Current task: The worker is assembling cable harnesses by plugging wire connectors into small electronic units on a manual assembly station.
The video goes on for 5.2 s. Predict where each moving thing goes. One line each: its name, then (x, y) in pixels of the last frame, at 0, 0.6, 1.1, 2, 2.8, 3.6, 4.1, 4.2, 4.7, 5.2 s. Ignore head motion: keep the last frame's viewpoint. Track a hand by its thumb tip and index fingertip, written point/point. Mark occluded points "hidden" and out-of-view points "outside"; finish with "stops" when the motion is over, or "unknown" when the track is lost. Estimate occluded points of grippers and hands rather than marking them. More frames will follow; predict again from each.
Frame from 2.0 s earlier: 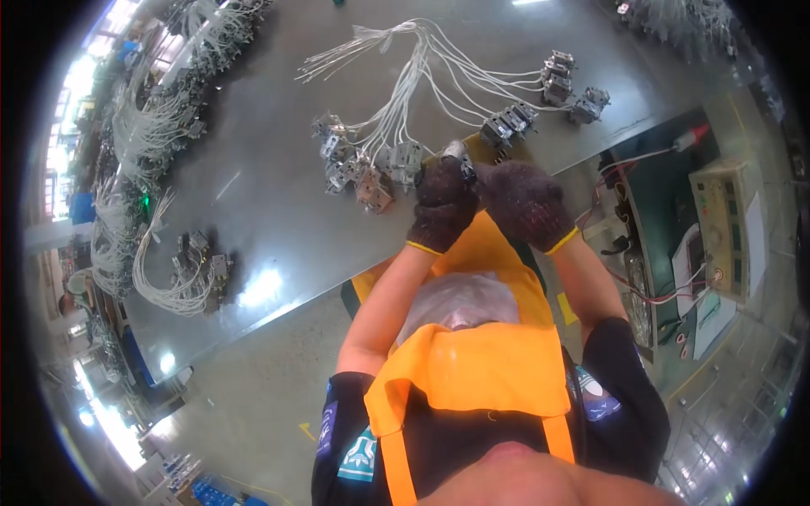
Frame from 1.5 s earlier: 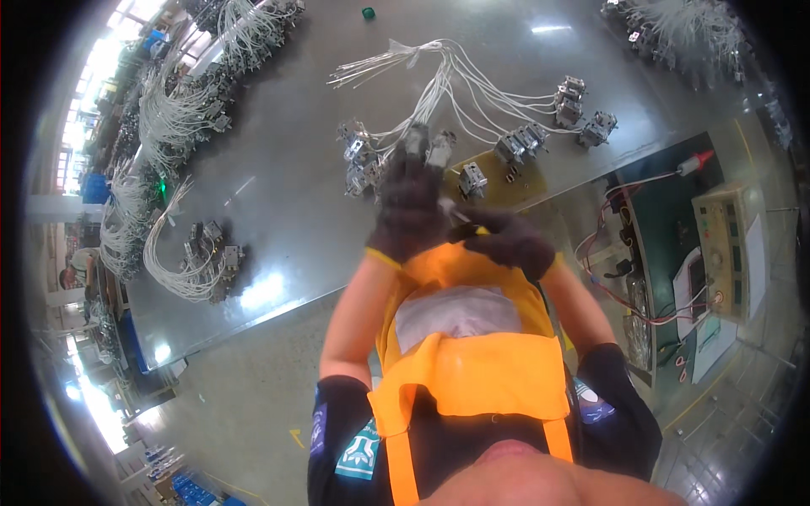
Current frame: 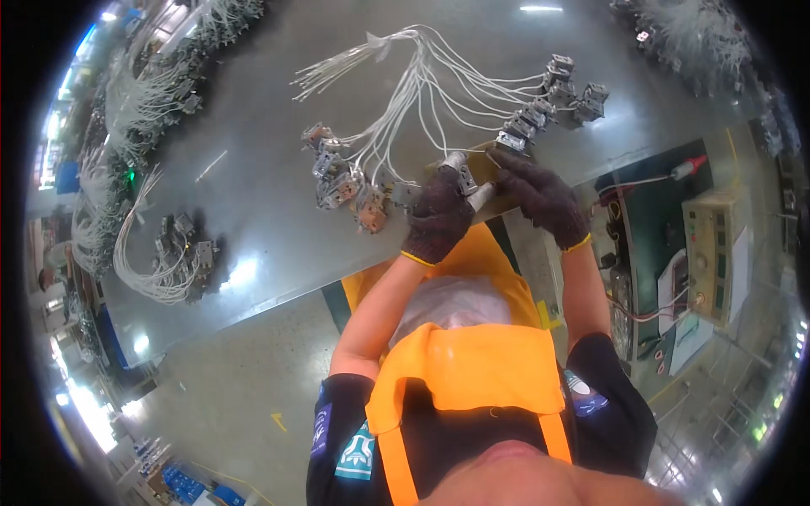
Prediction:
tied bundle of white wires with metal units: (437, 114) (443, 113) (445, 113) (452, 110) (450, 107) (447, 93) (453, 103) (457, 104) (458, 108) (456, 114)
small yellow-handled screwdriver: hidden hidden (510, 197) hidden hidden (485, 154) (541, 149) (563, 157) (514, 183) (487, 177)
left hand: (489, 187)/(470, 166) (483, 189)/(474, 159) (460, 202)/(463, 158) (478, 185)/(458, 154) (490, 192)/(476, 157) (403, 147)/(399, 126) (442, 188)/(439, 157) (443, 182)/(435, 161) (467, 184)/(450, 166) (477, 188)/(460, 156)
right hand: (505, 176)/(495, 161) (487, 195)/(487, 186) (497, 204)/(494, 188) (510, 171)/(498, 155) (491, 203)/(493, 192) (467, 163)/(481, 132) (525, 149)/(535, 126) (544, 150)/(550, 132) (526, 199)/(516, 168) (496, 197)/(486, 176)

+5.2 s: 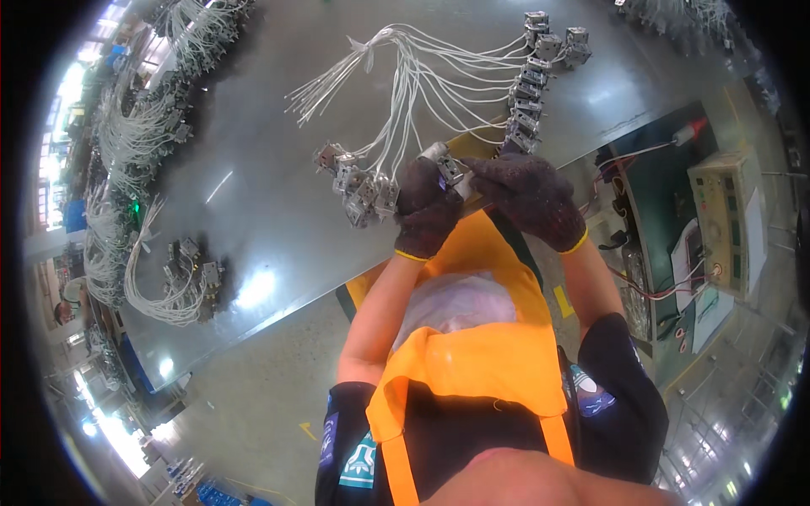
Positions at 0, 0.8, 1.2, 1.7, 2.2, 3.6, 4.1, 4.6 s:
tied bundle of white wires with metal units: (430, 108) (431, 103) (438, 98) (437, 92) (426, 93) (437, 81) (429, 86) (415, 94)
small yellow-handled screwdriver: (468, 167) (477, 168) (480, 169) (501, 131) (479, 168) (429, 223) (457, 187) (486, 151)
left hand: (464, 180)/(441, 150) (474, 188)/(463, 170) (387, 199)/(398, 171) (452, 176)/(436, 148) (474, 178)/(445, 146) (395, 191)/(384, 154) (455, 179)/(439, 151) (474, 171)/(443, 149)
right hand: (480, 187)/(467, 166) (475, 189)/(477, 177) (458, 191)/(454, 170) (489, 144)/(481, 128) (490, 183)/(473, 158) (448, 238)/(431, 205) (484, 166)/(477, 142) (490, 171)/(479, 158)

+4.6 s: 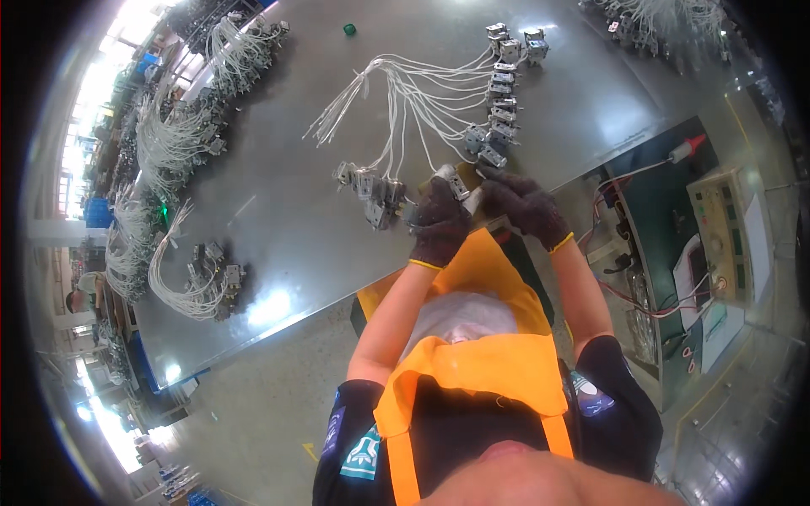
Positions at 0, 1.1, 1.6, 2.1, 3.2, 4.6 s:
tied bundle of white wires with metal units: (424, 124) (423, 118) (415, 116) (413, 118) (416, 119) (414, 106)
small yellow-handled screwdriver: (486, 175) (457, 212) (438, 203) (440, 195) (470, 194) (474, 192)
left hand: (476, 193)/(448, 173) (408, 227)/(420, 206) (425, 220)/(419, 187) (418, 218)/(412, 187) (474, 199)/(462, 178) (416, 174)/(399, 146)
right hand: (488, 191)/(480, 181) (441, 230)/(436, 211) (424, 212)/(430, 182) (426, 215)/(416, 191) (473, 208)/(472, 196) (460, 204)/(454, 183)

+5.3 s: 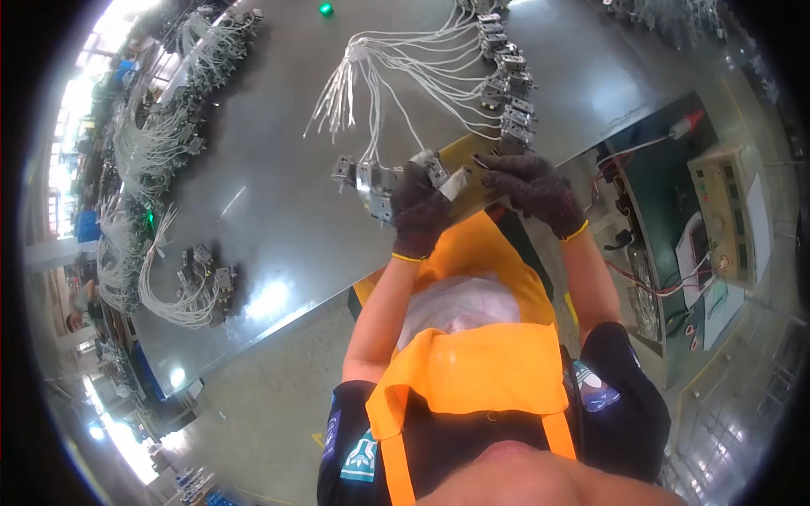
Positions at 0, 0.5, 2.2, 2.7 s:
left hand: (466, 179)/(438, 158) (477, 181)/(465, 162) (366, 91)/(343, 68) (354, 107)/(337, 91)
right hand: (491, 179)/(480, 160) (480, 197)/(482, 191) unknown

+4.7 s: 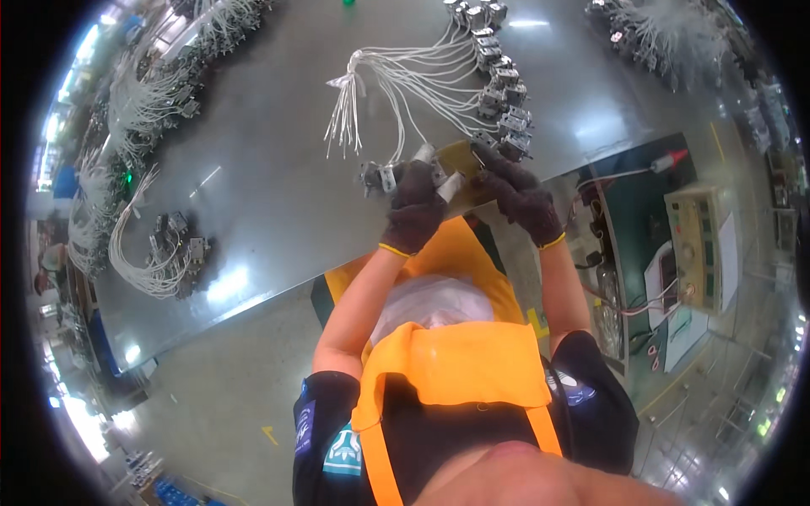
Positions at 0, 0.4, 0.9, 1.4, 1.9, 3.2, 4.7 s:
small yellow-handled screwdriver: hidden (464, 185) (445, 205) (427, 225) (447, 199) hidden (465, 171)
left hand: (458, 181)/(439, 152) (463, 190)/(450, 158) (459, 194)/(452, 158) (396, 182)/(388, 142) (425, 181)/(404, 151) (458, 189)/(446, 158) (448, 175)/(428, 146)
right hand: (488, 176)/(482, 151) (466, 198)/(461, 186) (466, 194)/(466, 185) (420, 235)/(413, 206) (449, 223)/(435, 210) (468, 200)/(461, 183) (471, 196)/(460, 176)

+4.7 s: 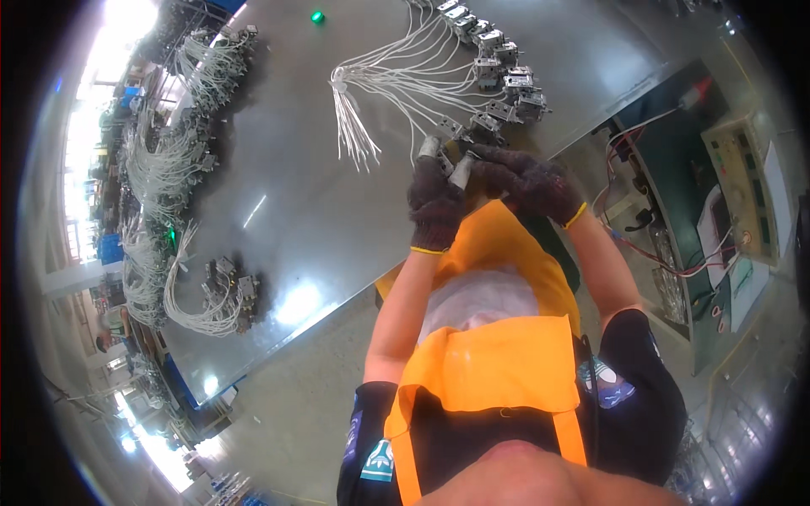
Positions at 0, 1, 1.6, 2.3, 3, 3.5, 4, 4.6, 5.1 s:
tied bundle of white wires with metal units: (430, 86) (431, 85) (433, 79) (432, 89) (432, 74) (429, 78) (434, 78) (437, 71) (443, 67)
small yellow-handled screwdriver: (476, 156) (472, 163) (469, 184) (465, 208) (474, 149) (483, 163) (474, 167) hidden hidden
left hand: (462, 164)/(434, 139) (485, 175)/(450, 142) (484, 163)/(462, 142) (454, 226)/(428, 187) (459, 167)/(431, 156) (470, 166)/(445, 149) (485, 170)/(459, 146) (487, 172)/(467, 157) (461, 171)/(446, 142)
right hand: (487, 181)/(474, 162) (489, 184)/(478, 170) (482, 182)/(487, 181) (453, 231)/(449, 213) (478, 172)/(464, 143) (495, 178)/(484, 157) (477, 180)/(486, 176) (484, 180)/(484, 172) (512, 176)/(515, 173)

